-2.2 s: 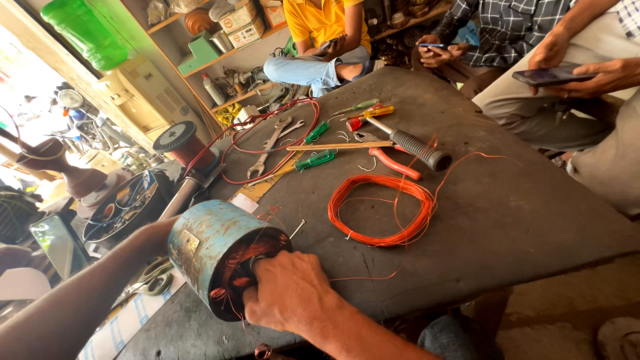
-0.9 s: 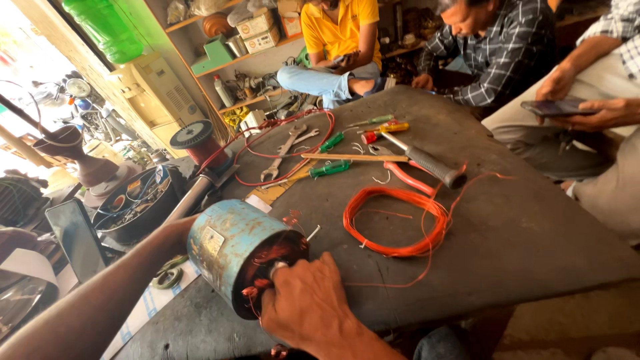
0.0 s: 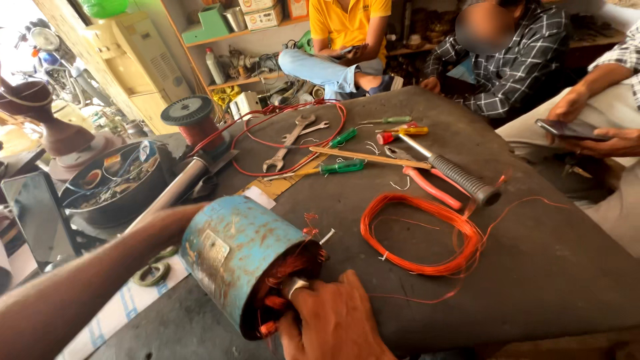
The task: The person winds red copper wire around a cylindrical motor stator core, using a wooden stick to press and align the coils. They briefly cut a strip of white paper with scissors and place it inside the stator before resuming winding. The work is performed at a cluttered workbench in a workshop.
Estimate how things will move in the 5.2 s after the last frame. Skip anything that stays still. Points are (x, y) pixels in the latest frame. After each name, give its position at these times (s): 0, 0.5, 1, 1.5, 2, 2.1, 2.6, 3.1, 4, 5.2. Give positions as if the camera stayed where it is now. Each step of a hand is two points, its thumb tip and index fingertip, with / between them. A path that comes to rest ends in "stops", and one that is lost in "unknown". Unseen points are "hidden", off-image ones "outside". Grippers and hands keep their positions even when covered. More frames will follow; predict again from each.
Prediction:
blue cylindrical motor stator: (251, 264) (253, 261) (251, 263) (244, 270) (257, 258) (257, 259) (244, 261) stops
left hand: (236, 232)/(248, 220) (226, 228)/(240, 220) (227, 226)/(238, 221) (226, 225)/(237, 223) (239, 217)/(248, 215) (237, 221)/(248, 214) (219, 226)/(229, 225) (212, 229)/(221, 230) (212, 226)/(221, 227) (219, 231)/(227, 233)
right hand: (291, 319)/(298, 307) (306, 310)/(305, 286) (311, 309)/(309, 288) (292, 317)/(305, 307) (301, 312)/(305, 280) (304, 315)/(304, 281) (309, 327)/(306, 289) (307, 324)/(304, 290) (302, 322)/(305, 304) (295, 320)/(301, 314)

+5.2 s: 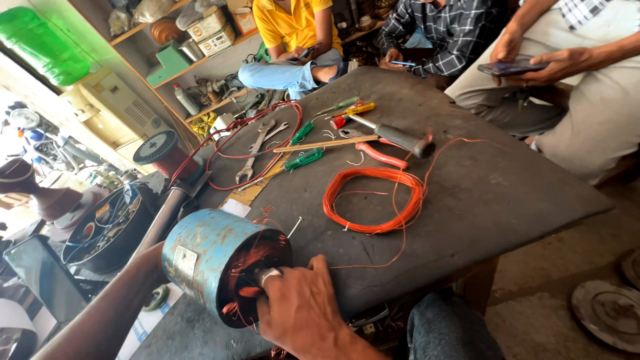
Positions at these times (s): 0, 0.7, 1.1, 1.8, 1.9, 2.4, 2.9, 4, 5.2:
left hand: (207, 246)/(217, 246) (209, 246)/(220, 246) (207, 246)/(216, 247) (191, 241)/(201, 241) (192, 241)/(202, 245) (208, 233)/(219, 236) (203, 227)/(214, 235) (210, 234)/(222, 234) (206, 227)/(217, 222)
right hand: (265, 299)/(270, 293) (266, 290)/(271, 281) (262, 292)/(267, 282) (263, 293)/(267, 279) (259, 287)/(265, 270) (267, 291)/(269, 270) (259, 328)/(262, 273) (265, 326)/(272, 266) (266, 333)/(273, 281)

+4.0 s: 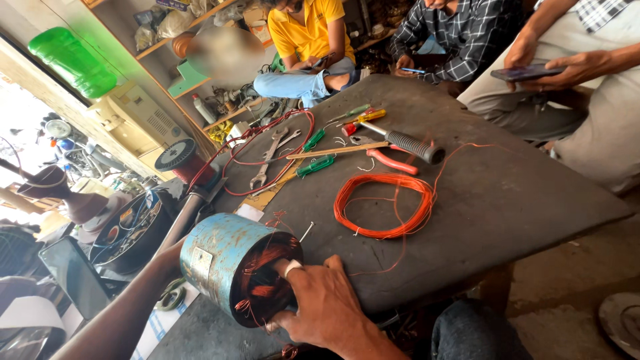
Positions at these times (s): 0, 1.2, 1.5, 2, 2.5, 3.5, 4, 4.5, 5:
left hand: (219, 238)/(231, 238) (216, 231)/(226, 226) unknown
right hand: (270, 328)/(278, 269) (271, 336)/(279, 284) (273, 336)/(281, 286) (271, 337)/(284, 289) (270, 338)/(284, 288) (288, 310)/(288, 285) (274, 309)/(283, 288) (272, 300)/(274, 278) (277, 301)/(277, 279)

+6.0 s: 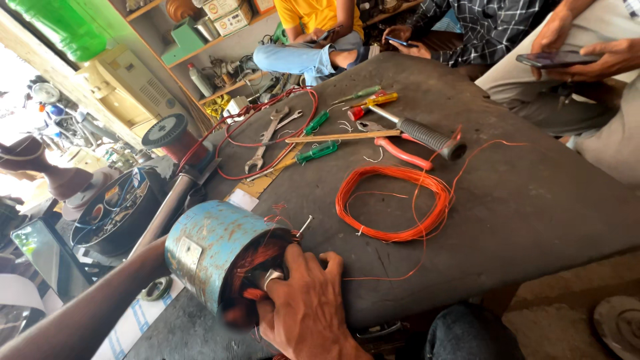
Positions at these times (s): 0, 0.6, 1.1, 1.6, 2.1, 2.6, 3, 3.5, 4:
blue cylindrical motor stator: (231, 263) (229, 262) (228, 261) (232, 259) (241, 248) (259, 231) (266, 232) (255, 233) (248, 244)
flat wooden stick: (343, 136) (343, 136) (343, 136) (343, 136) (343, 136) (327, 127) (306, 80) (385, 258) (283, 279)
right hand: (262, 306)/(263, 288) (260, 306)/(270, 281) (268, 310)/(272, 283) (263, 332)/(276, 280) (273, 290)/(263, 255) (357, 135)/(347, 118) (342, 107)/(327, 75) (462, 291)/(415, 247) (306, 300)/(278, 267)

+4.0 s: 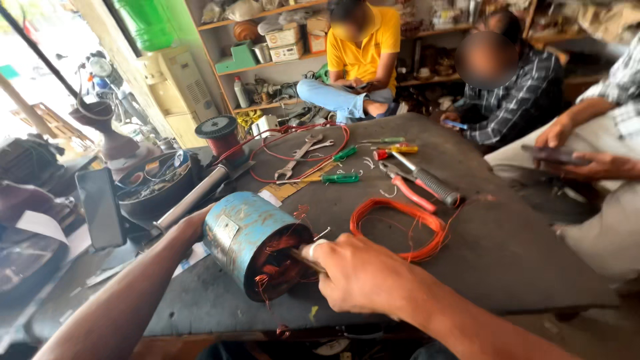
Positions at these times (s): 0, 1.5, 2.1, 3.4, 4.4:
flat wooden stick: (308, 261) (303, 253) (293, 254) (298, 256) (309, 267)
left hand: (238, 205)/(249, 203) (233, 218)/(241, 216) (226, 218)/(233, 210) (234, 221)/(241, 216) (238, 225)/(244, 226)
right hand: (326, 276)/(307, 251) (345, 295)/(321, 269) (326, 289)/(310, 271) (331, 295)/(317, 274) (347, 318)/(340, 300)

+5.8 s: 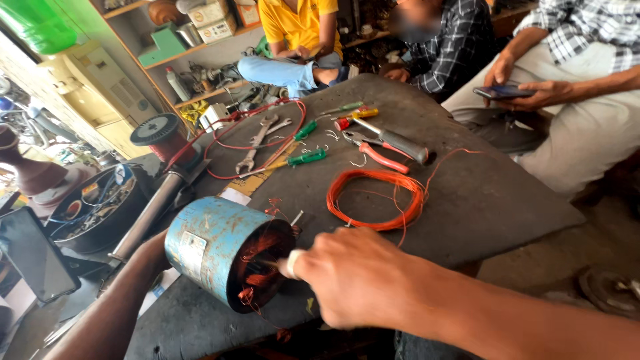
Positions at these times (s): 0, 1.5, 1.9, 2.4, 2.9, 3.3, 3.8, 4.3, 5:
blue cylindrical motor stator: (229, 253) (207, 257) (207, 247) (210, 250) (206, 250) (218, 254) (224, 249) (231, 253) (228, 255)
flat wooden stick: (274, 264) (257, 258) (261, 255) (265, 252) (302, 256) (337, 261) (338, 172) stops
left hand: (208, 236)/(215, 229) (185, 222)/(194, 217) (192, 226)/(201, 223) (196, 227)/(204, 225) (195, 228)/(203, 226) (200, 227)/(210, 225) (204, 236)/(214, 222) (206, 245)/(214, 218) (207, 251)/(218, 218)
right hand: (328, 287)/(292, 267) (312, 284)/(297, 268) (289, 279)/(293, 275) (321, 289)/(299, 266) (302, 284)/(294, 266) (375, 273)/(334, 246) (274, 288)/(254, 261) (272, 280)/(264, 269) (274, 284)/(268, 273)

